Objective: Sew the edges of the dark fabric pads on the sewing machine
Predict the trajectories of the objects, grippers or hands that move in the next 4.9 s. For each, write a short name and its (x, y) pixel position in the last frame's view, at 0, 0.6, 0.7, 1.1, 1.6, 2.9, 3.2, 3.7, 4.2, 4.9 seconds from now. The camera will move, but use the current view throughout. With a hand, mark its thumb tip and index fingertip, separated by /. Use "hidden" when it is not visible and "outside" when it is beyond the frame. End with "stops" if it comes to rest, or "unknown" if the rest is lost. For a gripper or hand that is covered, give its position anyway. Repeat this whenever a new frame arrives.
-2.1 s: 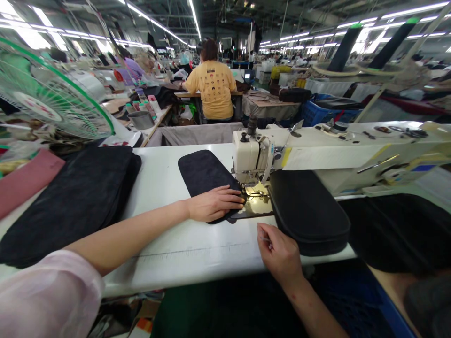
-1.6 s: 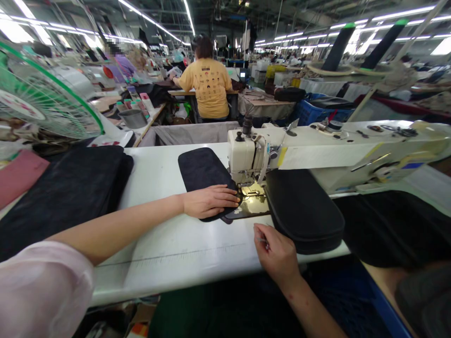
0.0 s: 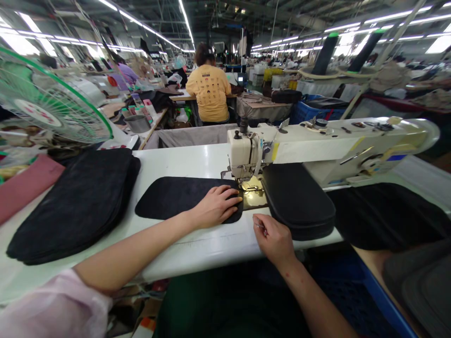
black suede-covered pad: (187, 199) (188, 200) (188, 196) (185, 192) (186, 200) (227, 243) (227, 236) (210, 251) (197, 238) (41, 265)
pink thread snips: (262, 228) (263, 228) (264, 228) (263, 228) (263, 228) (249, 231) (249, 221) (237, 233) (254, 233) hidden
left hand: (237, 209)/(243, 202) (235, 208)/(244, 204) (235, 202)/(243, 199) (230, 199)/(240, 196) (230, 199)/(242, 197) (239, 204)/(240, 194) (236, 194)/(236, 187) (192, 205)/(187, 196) (176, 215)/(181, 212) (109, 197)/(117, 189)
right hand: (258, 222)/(253, 220) (258, 221)/(253, 219) (258, 221)/(253, 219) (258, 221)/(253, 219) (258, 220)/(253, 219) (249, 224)/(243, 218) (247, 216)/(240, 210) (241, 231)/(233, 222) (238, 230)/(244, 216) unknown

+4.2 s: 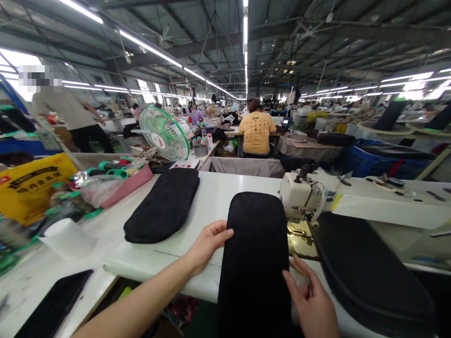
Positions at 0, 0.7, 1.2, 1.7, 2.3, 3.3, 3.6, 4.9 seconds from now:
black suede-covered pad: (256, 263) (199, 240) (238, 207) stops
pink thread snips: (304, 284) hidden hidden outside outside stops
dark gray foam pad: (370, 265) (370, 265) (370, 265) (370, 265) (370, 265) (367, 252) (365, 251) (251, 291)
left hand: (237, 233)/(237, 232) (202, 204)/(201, 200) unknown

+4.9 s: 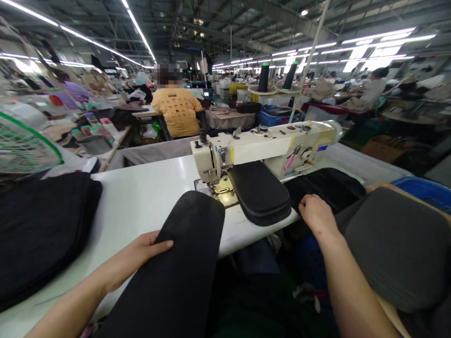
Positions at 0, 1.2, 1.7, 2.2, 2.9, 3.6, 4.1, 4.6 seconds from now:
dark gray foam pad: (180, 268) (193, 227) (185, 234) (185, 234) (185, 234) hidden hidden hidden
black suede fabric piece: (328, 190) (322, 190) hidden hidden (191, 210) (196, 239) (196, 232) (200, 232)
left hand: (180, 242)/(181, 247) (232, 237)/(237, 220) (263, 221)/(270, 232) (219, 232)/(223, 300) (143, 178)/(155, 171) (181, 192)/(176, 194) (184, 193)/(181, 193) (181, 189)/(178, 190)
right hand: (303, 203)/(301, 205) (314, 190)/(312, 193) unknown

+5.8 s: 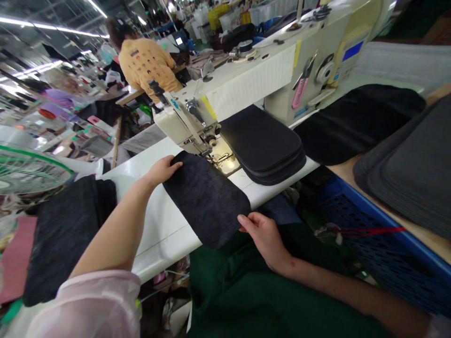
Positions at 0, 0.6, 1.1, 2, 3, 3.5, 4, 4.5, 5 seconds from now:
black suede fabric piece: (206, 198) (203, 200) (203, 201) (203, 202) (203, 205) (201, 213) (197, 217) (196, 218) (198, 222)
left hand: (182, 163)/(177, 166) (178, 166)/(172, 170) (178, 167)/(172, 170) (178, 167)/(172, 170) (180, 170)/(175, 172) (174, 172)/(176, 172) (176, 174)/(174, 175) (176, 175)/(174, 176) (183, 177)/(192, 171)
right hand: (239, 216)/(246, 231) (237, 215)/(243, 231) (237, 216)/(243, 231) (237, 216)/(245, 219) (249, 220)/(238, 215) (244, 232)/(231, 232) (235, 238)/(228, 238) (234, 238)/(229, 240) (238, 246)/(232, 248)

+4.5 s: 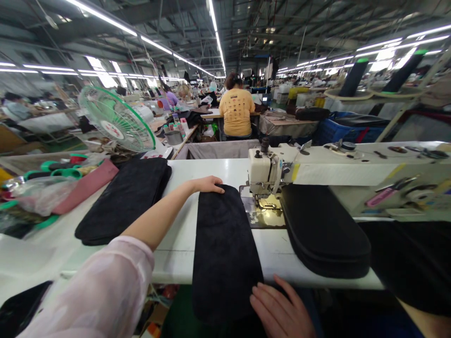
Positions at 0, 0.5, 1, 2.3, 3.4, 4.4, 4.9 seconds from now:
black suede fabric piece: (225, 248) (226, 254) (233, 258) (238, 223) (236, 192) (222, 189) (212, 202)
left hand: (225, 194)/(220, 193) (230, 200)/(238, 199) (251, 210)/(258, 204) (257, 242)/(267, 233) (244, 222)/(256, 225) (247, 215)/(259, 212) (252, 223)/(258, 214)
right hand: (264, 307)/(251, 302) (265, 321)/(252, 316) (262, 337)/(252, 334) (270, 277)/(254, 269) (254, 231)/(250, 225) (258, 236)/(255, 227) (260, 237)/(256, 229)

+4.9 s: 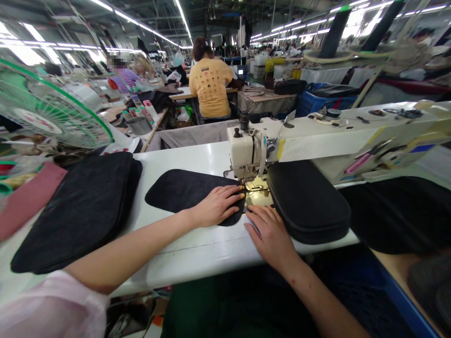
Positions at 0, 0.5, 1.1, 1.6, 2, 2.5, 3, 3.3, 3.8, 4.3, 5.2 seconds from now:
black suede fabric piece: (194, 195) (189, 204) (186, 197) (186, 196) (197, 248) (202, 240) (188, 244) (187, 239) (183, 237) (188, 240) (229, 237)
left hand: (240, 210)/(245, 199) (241, 210)/(247, 202) (238, 202)/(247, 198) (232, 199)/(245, 199) (244, 202)/(248, 195) (244, 206)/(244, 194) (239, 216)/(246, 200) (238, 210)/(245, 196) (236, 210)/(247, 200) (236, 208)/(246, 197) (242, 304)/(255, 285)
right hand: (249, 223)/(244, 215) (251, 223)/(247, 215) (250, 223)/(245, 216) (249, 223)/(245, 217) (249, 223)/(245, 216) (249, 223)/(246, 217) (250, 224)/(246, 217) (250, 224)/(246, 217) (250, 223)/(246, 217) (250, 223)/(246, 217) (263, 295)/(265, 277)

